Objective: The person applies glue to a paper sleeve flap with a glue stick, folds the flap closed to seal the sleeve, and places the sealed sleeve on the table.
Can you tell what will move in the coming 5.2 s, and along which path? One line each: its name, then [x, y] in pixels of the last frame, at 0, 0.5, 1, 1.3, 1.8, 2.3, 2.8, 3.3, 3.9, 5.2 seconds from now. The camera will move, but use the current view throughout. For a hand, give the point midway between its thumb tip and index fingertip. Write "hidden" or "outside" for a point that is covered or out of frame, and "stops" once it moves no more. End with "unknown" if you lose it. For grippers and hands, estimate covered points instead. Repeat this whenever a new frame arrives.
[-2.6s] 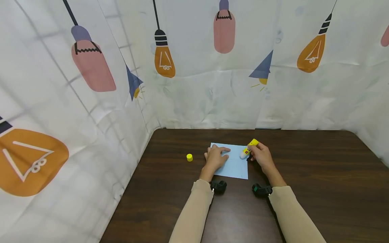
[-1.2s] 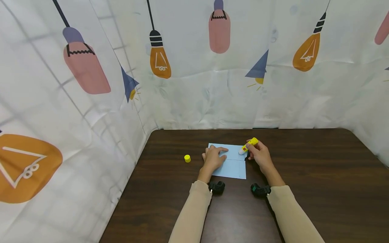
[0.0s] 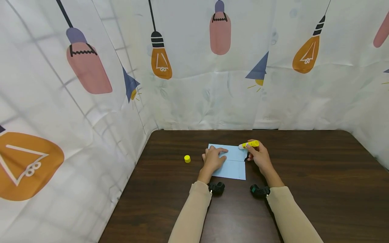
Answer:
yellow glue stick: [249, 144] [248, 146] [247, 149] [246, 150] [246, 151] [246, 152] [246, 150] [247, 148] stops

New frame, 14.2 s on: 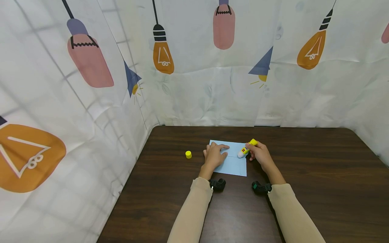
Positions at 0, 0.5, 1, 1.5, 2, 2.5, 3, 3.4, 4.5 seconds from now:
yellow glue stick: [247, 148] [247, 148] [250, 145] [254, 143] [259, 141] [263, 139] stops
left hand: [224, 151] [224, 151] [223, 151] [224, 151] [224, 152] [228, 150] [236, 148] [241, 148] [246, 151]
right hand: [243, 147] [243, 146] [246, 143] [251, 140] [258, 140] [264, 139] stops

